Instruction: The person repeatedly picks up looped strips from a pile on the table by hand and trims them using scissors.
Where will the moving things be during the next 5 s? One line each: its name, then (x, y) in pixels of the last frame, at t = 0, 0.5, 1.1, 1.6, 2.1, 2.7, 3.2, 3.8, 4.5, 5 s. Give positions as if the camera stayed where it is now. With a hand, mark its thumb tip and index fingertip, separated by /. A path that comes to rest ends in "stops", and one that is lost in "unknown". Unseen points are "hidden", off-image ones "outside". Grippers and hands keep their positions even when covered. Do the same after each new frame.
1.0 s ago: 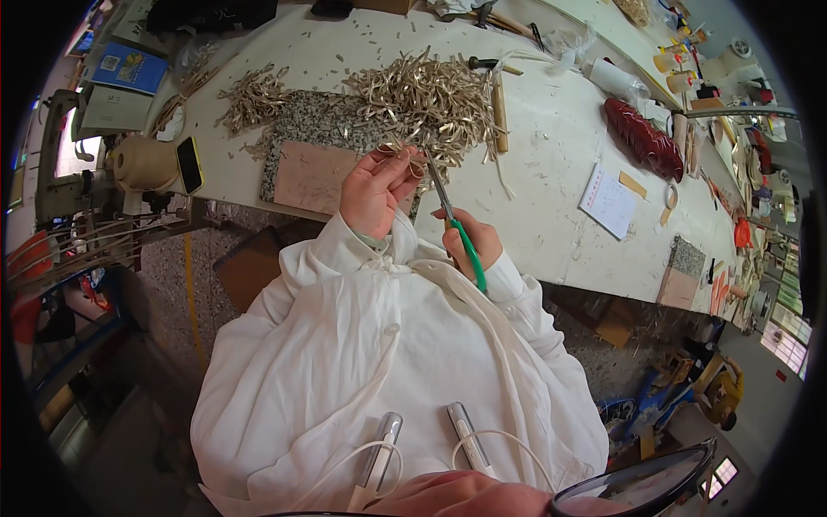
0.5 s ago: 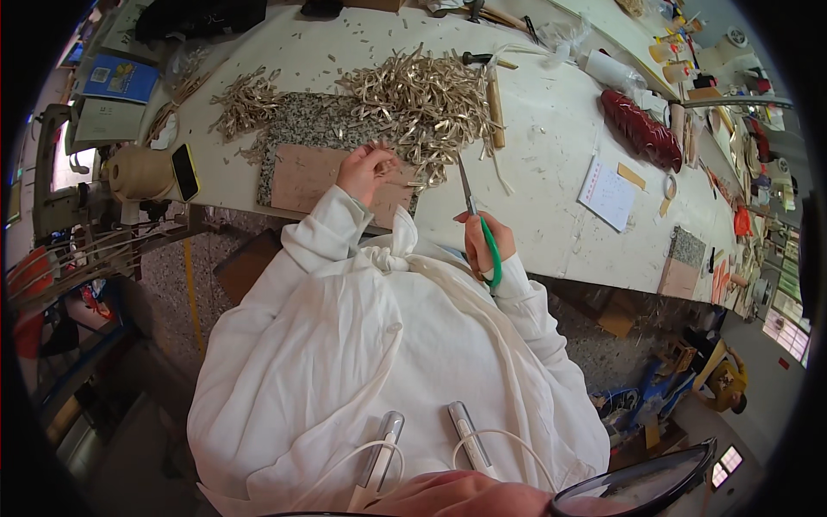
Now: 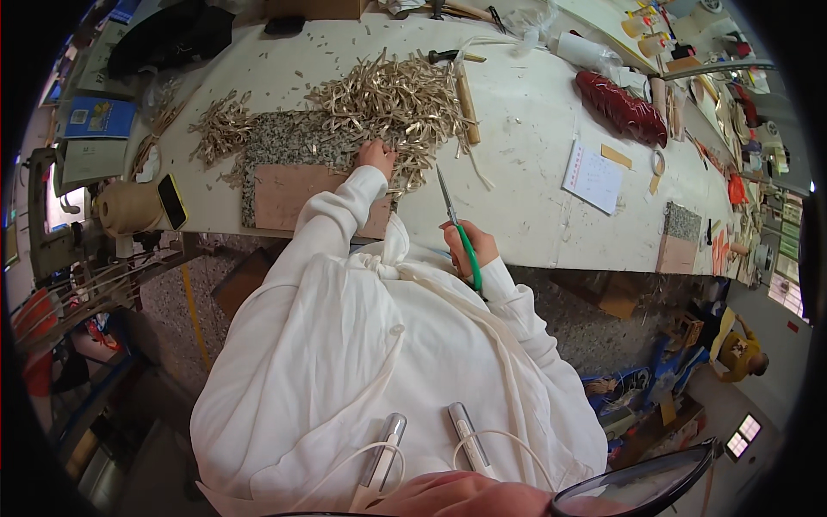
green-handled scissors: (456, 225) (443, 203) (441, 209) (445, 211) (433, 220) (449, 212) (442, 219) (443, 212) (439, 216) (437, 226)
looped gold strip: hidden (375, 160) (390, 174) (389, 177) (371, 165) (344, 161) hidden hidden hidden hidden
looped gold strip: hidden hidden hidden hidden hidden hidden hidden (383, 161) (375, 181) (381, 194)
left hand: (395, 153)/(383, 153) (393, 164)/(385, 162) (400, 171)/(404, 180) (392, 171)/(401, 180) (366, 156)/(375, 152) (344, 148)/(350, 144) (367, 154)/(352, 142) (376, 167)/(373, 151) (370, 161)/(387, 163) (389, 186)/(395, 188)
right hand: (446, 228)/(446, 237) (433, 206)/(426, 203) (429, 215)/(427, 213) (432, 217)/(431, 220) (421, 231)/(423, 214) (438, 211)/(432, 222) (431, 220)/(436, 227) (436, 215)/(429, 219) (429, 220)/(427, 224) (427, 235)/(432, 225)

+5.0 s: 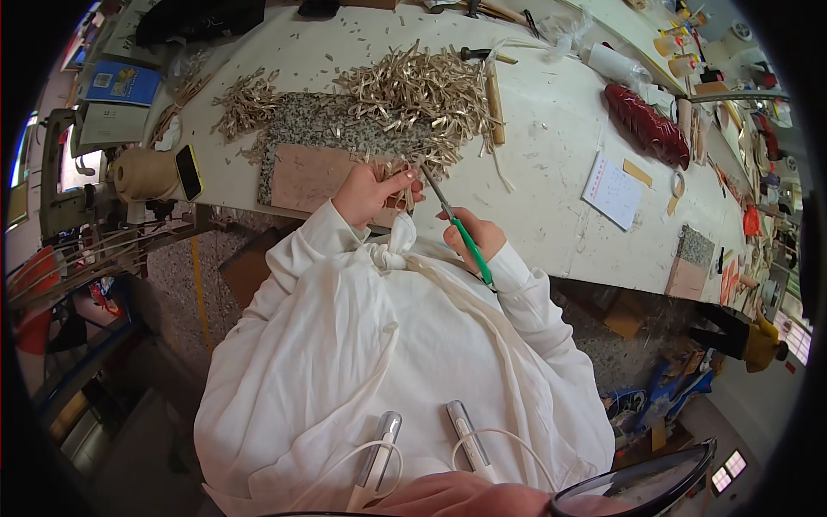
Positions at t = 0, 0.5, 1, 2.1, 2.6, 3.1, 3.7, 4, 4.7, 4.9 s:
green-handled scissors: (455, 221) (450, 222) (447, 223) (452, 220) (473, 236) (483, 249) (463, 219) (454, 210) (430, 193) (441, 188)
looped gold strip: (402, 182) (404, 187) (402, 185) (378, 118) hidden hidden hidden hidden hidden hidden
large pile of gold strips: (417, 90) (417, 90) (417, 90) (417, 90) (433, 89) (461, 107) (452, 106) stops
small bunch of gold strips: hidden hidden hidden (430, 152) (430, 152) (430, 152) (404, 163) (400, 169) stops
left hand: (411, 175)/(417, 178) (413, 176)/(421, 179) (412, 175)/(418, 179) (370, 126)/(368, 116) (400, 78)/(371, 59) (443, 103)/(424, 84) (392, 160)/(385, 141) (363, 138)/(358, 131) (355, 131)/(365, 124) (366, 141)/(375, 130)
right hand: (444, 229)/(449, 220) (437, 231)/(444, 223) (435, 229)/(437, 229) (440, 219)/(439, 225) (460, 236)/(461, 239) (471, 246)/(469, 251) (449, 219)/(452, 223) (440, 211)/(448, 212) (417, 200)/(423, 191) (422, 199)/(424, 191)

